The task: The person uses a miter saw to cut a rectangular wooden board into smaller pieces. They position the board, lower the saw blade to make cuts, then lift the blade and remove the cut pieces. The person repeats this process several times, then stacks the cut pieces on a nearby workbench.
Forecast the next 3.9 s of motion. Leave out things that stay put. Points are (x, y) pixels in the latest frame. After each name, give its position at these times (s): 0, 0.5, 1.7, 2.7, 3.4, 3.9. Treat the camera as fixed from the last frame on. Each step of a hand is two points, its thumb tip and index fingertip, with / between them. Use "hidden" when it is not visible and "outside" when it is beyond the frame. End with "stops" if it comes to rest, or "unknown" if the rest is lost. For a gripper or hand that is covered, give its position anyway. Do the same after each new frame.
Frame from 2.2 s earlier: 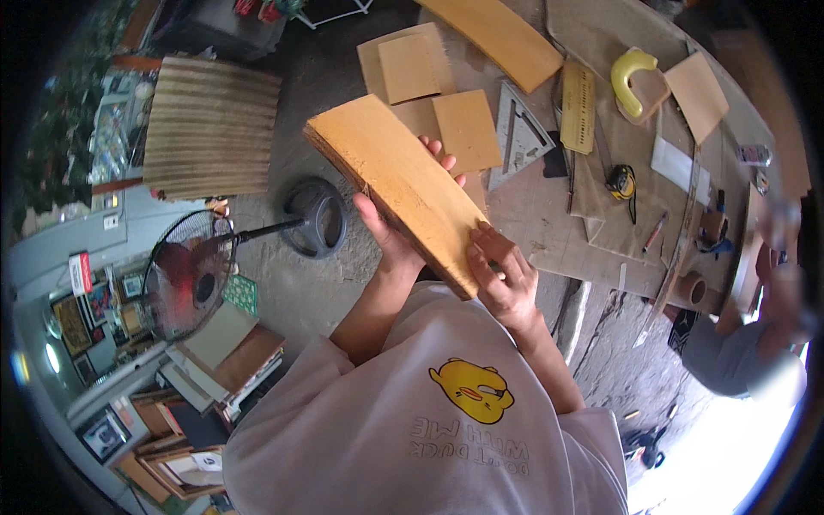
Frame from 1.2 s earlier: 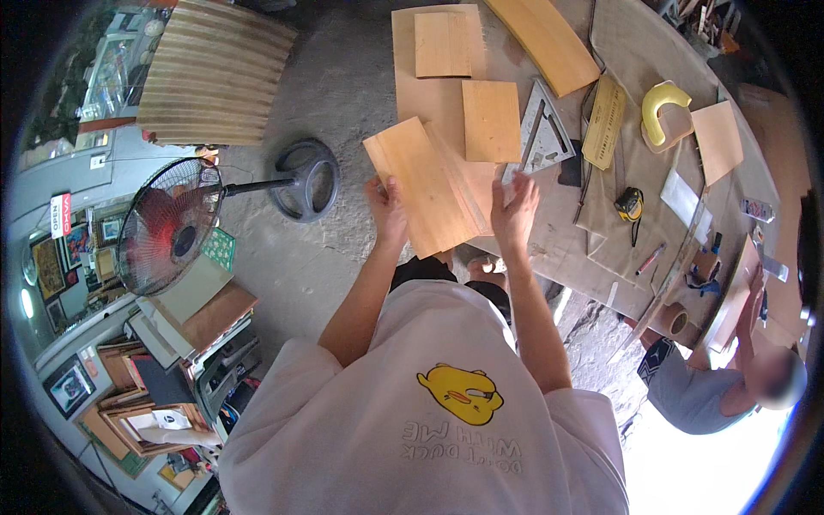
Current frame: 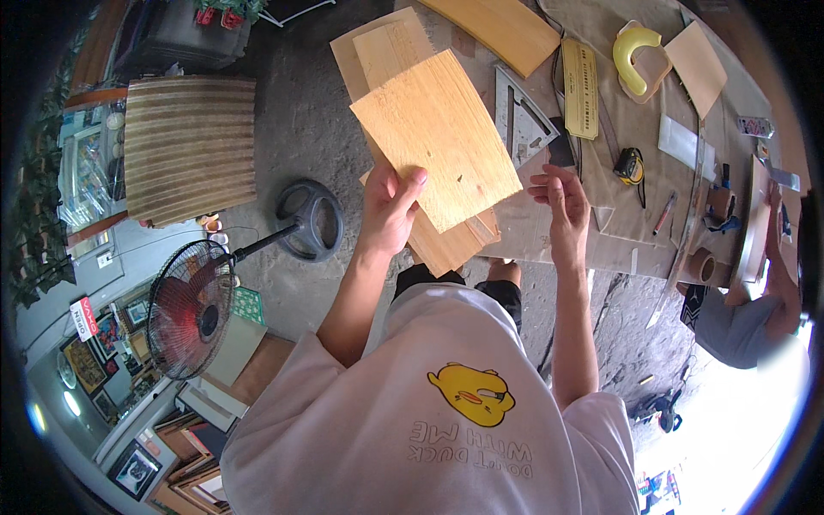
long wooden board: (440, 238) (440, 238) (444, 182) (527, 272) (454, 269) (418, 204)
short wooden board with a dark end: (435, 139) (337, 103) (278, 207) (354, 285) (355, 291) (325, 251)
left hand: (421, 173)/(416, 140) (326, 136)/(311, 109) (254, 208)/(281, 195) (371, 236)/(396, 250) (378, 246)/(399, 245) (311, 205)/(345, 213)
right hand: (553, 179)/(543, 169) (566, 153)/(547, 145) (478, 260)/(511, 193) (569, 323)/(512, 279) (445, 321)/(480, 259) (443, 254)/(461, 201)

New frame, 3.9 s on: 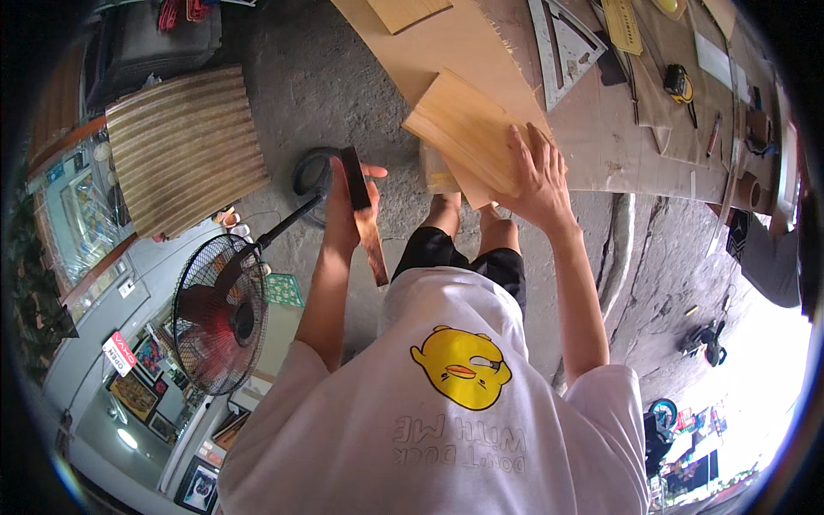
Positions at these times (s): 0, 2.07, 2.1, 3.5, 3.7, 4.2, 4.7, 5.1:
long wooden board: (474, 134) (554, 131) (554, 131) (554, 131) (554, 131) (554, 131) hidden hidden
short wooden board with a dark end: (364, 214) (436, 74) (436, 75) (466, 105) (456, 104) stops
short wooden board with a rough edge: (409, 12) (409, 12) (409, 12) outside outside outside outside (496, 59)
left hand: (337, 163)/(379, 165) (410, 131)/(398, 104) (406, 124)/(394, 96) outside (388, 6)/outside outside (443, 72)/(445, 48) (462, 147)/(468, 122)
right hand: (503, 193)/(517, 127) (555, 167)/(544, 137) (556, 162)/(550, 138) (469, 174)/(503, 114) (444, 82)/(494, 52) (487, 28)/(477, 18) (542, 90)/(534, 47) (554, 152)/(548, 110)

